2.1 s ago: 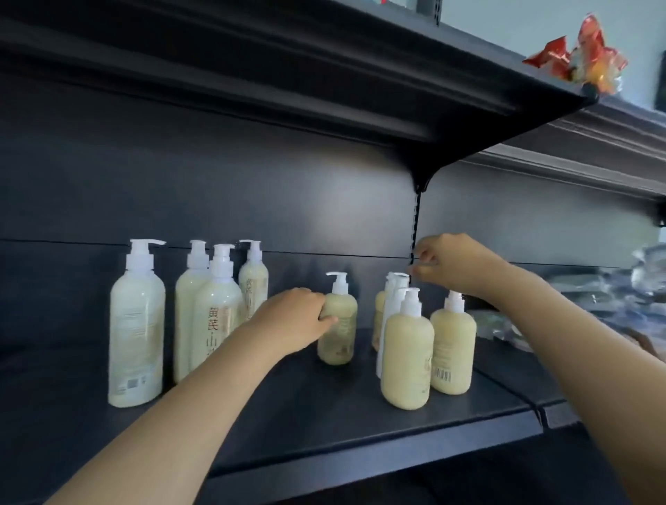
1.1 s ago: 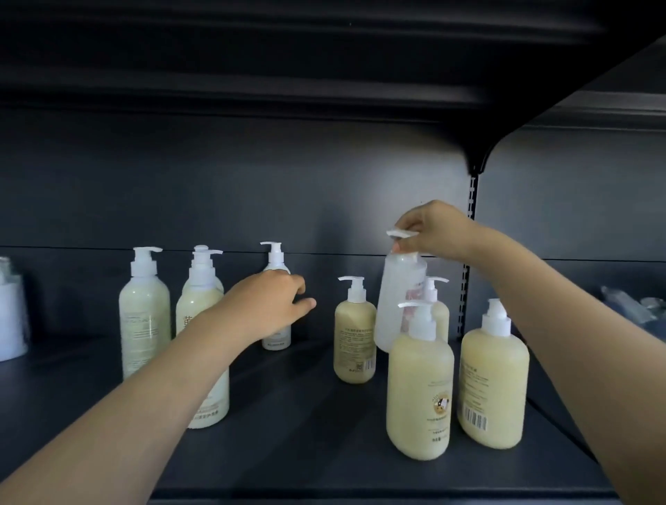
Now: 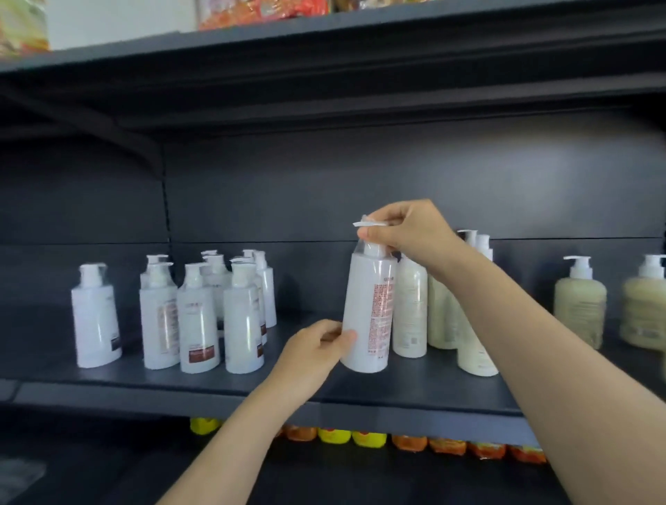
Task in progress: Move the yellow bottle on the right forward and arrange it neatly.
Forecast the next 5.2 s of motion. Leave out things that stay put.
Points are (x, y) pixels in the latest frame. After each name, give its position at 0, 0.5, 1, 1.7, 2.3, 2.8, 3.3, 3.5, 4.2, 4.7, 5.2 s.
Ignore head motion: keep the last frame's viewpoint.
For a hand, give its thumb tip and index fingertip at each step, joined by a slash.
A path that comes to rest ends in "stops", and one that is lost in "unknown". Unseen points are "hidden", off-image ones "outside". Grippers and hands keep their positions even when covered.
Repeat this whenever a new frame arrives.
white pump bottle with red label: (369, 306) (322, 294) (295, 295) stops
squat yellow pump bottle: outside outside outside outside outside outside outside outside outside outside (647, 337)
left hand: (353, 329)/(355, 324) (309, 309)/(312, 308) (290, 307)/(288, 316) (301, 313)/(290, 317) (310, 329)/(296, 337) (379, 373)/(349, 365) outside/(642, 408) outside outside outside (665, 316)/(638, 291)
right hand: (356, 233)/(363, 231) (307, 243)/(309, 239) (285, 257)/(289, 250) (297, 261)/(304, 259) (353, 317)/(366, 297) (519, 421)/(531, 383) outside outside outside outside outside

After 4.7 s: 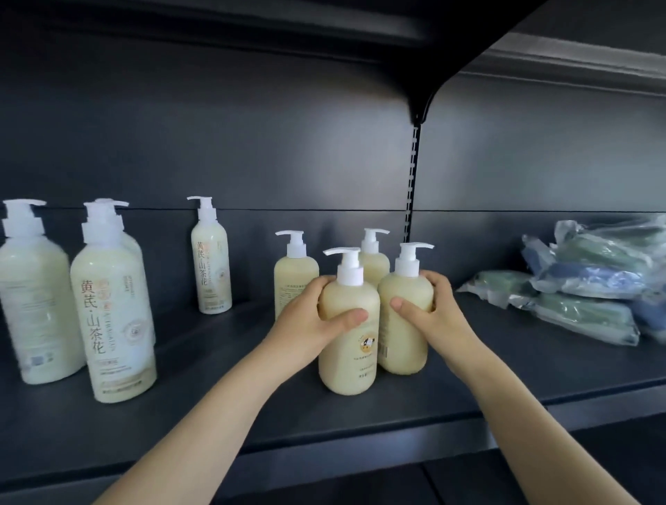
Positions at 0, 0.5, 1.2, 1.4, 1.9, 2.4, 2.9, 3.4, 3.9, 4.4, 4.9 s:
squat yellow pump bottle: (349, 333) (320, 325) (320, 327) (319, 327) (317, 328) (316, 319) (316, 319) (316, 322) (314, 322) (319, 327) (319, 327)
squat yellow pump bottle: (404, 319) (377, 322) (380, 322) (375, 323) (373, 324) (369, 315) (370, 317) (371, 318) (370, 317) (379, 315) (379, 315)
left hand: (365, 307)/(348, 276) (328, 302)/(320, 272) (331, 305)/(322, 278) (334, 305)/(323, 278) (322, 319)/(311, 287) (319, 306)/(311, 282) (319, 306)/(313, 286) (323, 309)/(315, 287) (304, 304)/(306, 304) (286, 216)/(283, 217) (315, 231)/(311, 236)
right hand: (391, 298)/(411, 273) (378, 315)/(376, 290) (375, 314)/(386, 293) (360, 314)/(371, 290) (366, 321)/(371, 296) (357, 314)/(376, 289) (373, 319)/(366, 297) (370, 322)/(364, 303) (387, 326)/(379, 311) (391, 229)/(391, 222) (360, 230)/(360, 236)

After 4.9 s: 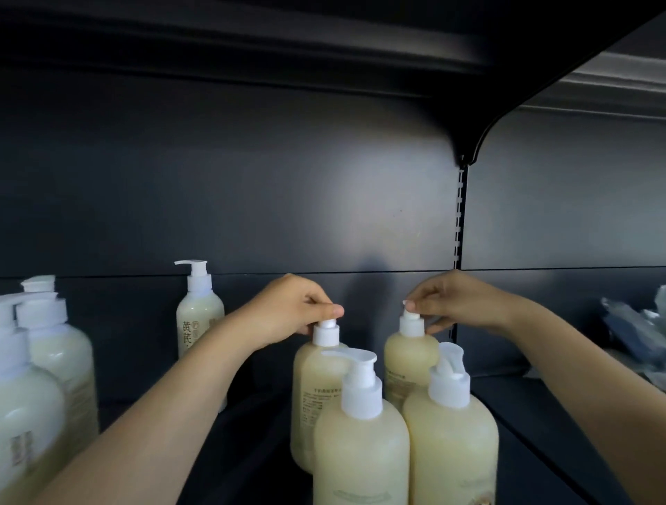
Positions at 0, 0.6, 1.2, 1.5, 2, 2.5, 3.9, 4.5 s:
squat yellow pump bottle: (316, 390) (330, 355) (332, 357) (330, 355) (323, 362) (328, 361) (328, 377) (328, 389)
squat yellow pump bottle: (410, 364) (389, 363) (381, 366) (380, 366) (379, 365) (381, 363) (395, 367) (402, 377)
left hand: (342, 310)/(336, 316) (335, 313)/(339, 308) (339, 314)/(339, 305) (332, 320)/(339, 322) (324, 327)/(334, 320) (328, 325)/(331, 322) (349, 309)/(346, 311) (359, 324)/(353, 326)
right hand: (403, 306)/(401, 313) (390, 322)/(375, 303) (372, 325)/(370, 318) (376, 339)/(370, 322) (375, 343)/(367, 319) (385, 326)/(376, 317) (383, 315)/(381, 313) (394, 328)/(390, 326)

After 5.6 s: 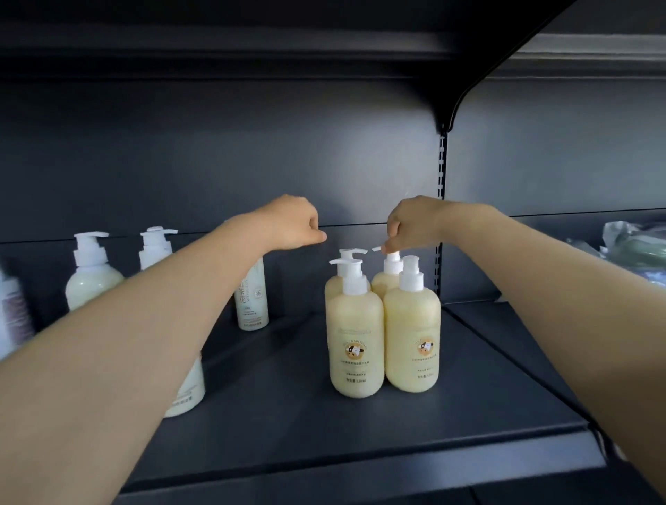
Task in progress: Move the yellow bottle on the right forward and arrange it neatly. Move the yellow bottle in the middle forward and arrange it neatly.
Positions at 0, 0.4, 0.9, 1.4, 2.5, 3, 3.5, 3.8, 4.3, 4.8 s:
tall cream pump bottle: (94, 292) (94, 292) (94, 292) (94, 292) (103, 325) (36, 344) (50, 347) stops
tall cream pump bottle: (172, 338) (172, 338) (172, 338) (172, 338) (188, 332) stops
left hand: (326, 231)/(314, 236) (246, 264)/(217, 267) outside outside (99, 307)/(112, 297) (41, 328)/(73, 306) (46, 326)/(47, 319) (47, 324)/(75, 309) (59, 334)/(58, 311) (39, 342)/(44, 315)
right hand: (376, 246)/(394, 243) (364, 283)/(385, 265) (179, 480)/(250, 426) outside/(74, 430) (148, 323)/(164, 303) (117, 327)/(160, 300) (115, 328)/(169, 299) (114, 327)/(169, 297) (109, 335)/(140, 309) (120, 342)/(130, 322)

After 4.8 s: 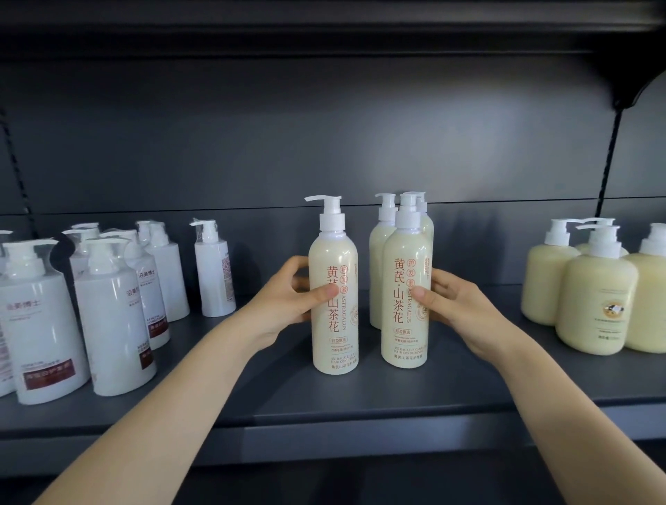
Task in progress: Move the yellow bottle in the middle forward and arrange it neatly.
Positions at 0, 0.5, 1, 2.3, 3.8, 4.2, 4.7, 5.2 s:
tall cream pump bottle: (334, 297) (332, 300) (335, 301) (333, 267) stops
tall cream pump bottle: (406, 293) (392, 298) stops
tall cream pump bottle: (379, 269) (379, 269) (379, 269) (379, 269) (395, 248) (363, 248) (325, 242) (327, 244)
tall cream pump bottle: (427, 231) (427, 231) (427, 231) (427, 231) (418, 251) (409, 251) (371, 251) (368, 254)
left hand: (338, 287)/(327, 266) (339, 291)/(323, 265) (342, 292)/(326, 265) (303, 221)/(300, 222) (396, 203)/(401, 201) (370, 202)/(371, 202) (330, 201)/(330, 202) (329, 223)/(334, 210)
right hand: (408, 291)/(401, 275) (395, 296)/(389, 278) (389, 297)/(380, 278) (445, 250)/(455, 236) (411, 210)/(423, 209) (401, 209)/(412, 210) (365, 209)/(371, 207) (366, 221)/(362, 217)

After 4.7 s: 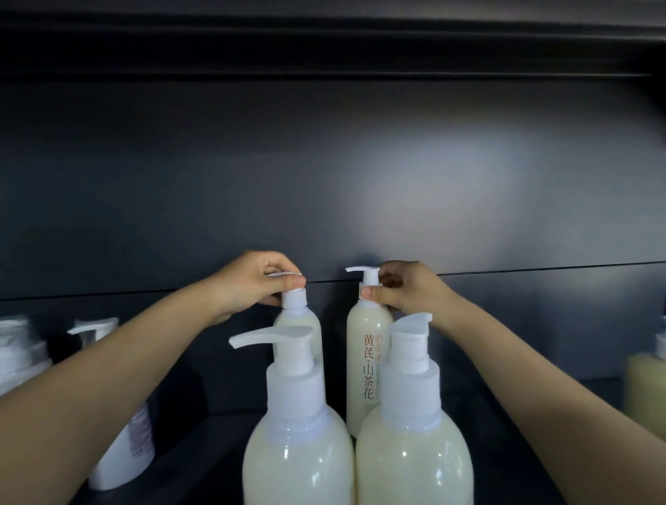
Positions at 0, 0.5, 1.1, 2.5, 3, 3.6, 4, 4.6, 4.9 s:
tall cream pump bottle: (299, 338) (301, 339) (307, 335) (313, 362) (285, 364) outside outside outside outside
tall cream pump bottle: (369, 359) (365, 363) (367, 363) (359, 347) (359, 360) (469, 448) outside outside outside
left hand: (303, 280)/(303, 282) (302, 317)/(310, 292) (312, 310)/(318, 311) (321, 286)/(321, 279) (306, 293)/(311, 284) (214, 320)/(222, 312) (161, 383)/(164, 368) (158, 360)/(182, 336) (133, 399)/(157, 352)
right hand: (357, 290)/(366, 289) (359, 310)/(354, 304) (361, 310)/(353, 305) (349, 282)/(349, 276) (344, 284)/(347, 279) (440, 305)/(435, 298) (541, 345)/(539, 343) (500, 356)/(490, 299) (507, 437)/(512, 338)

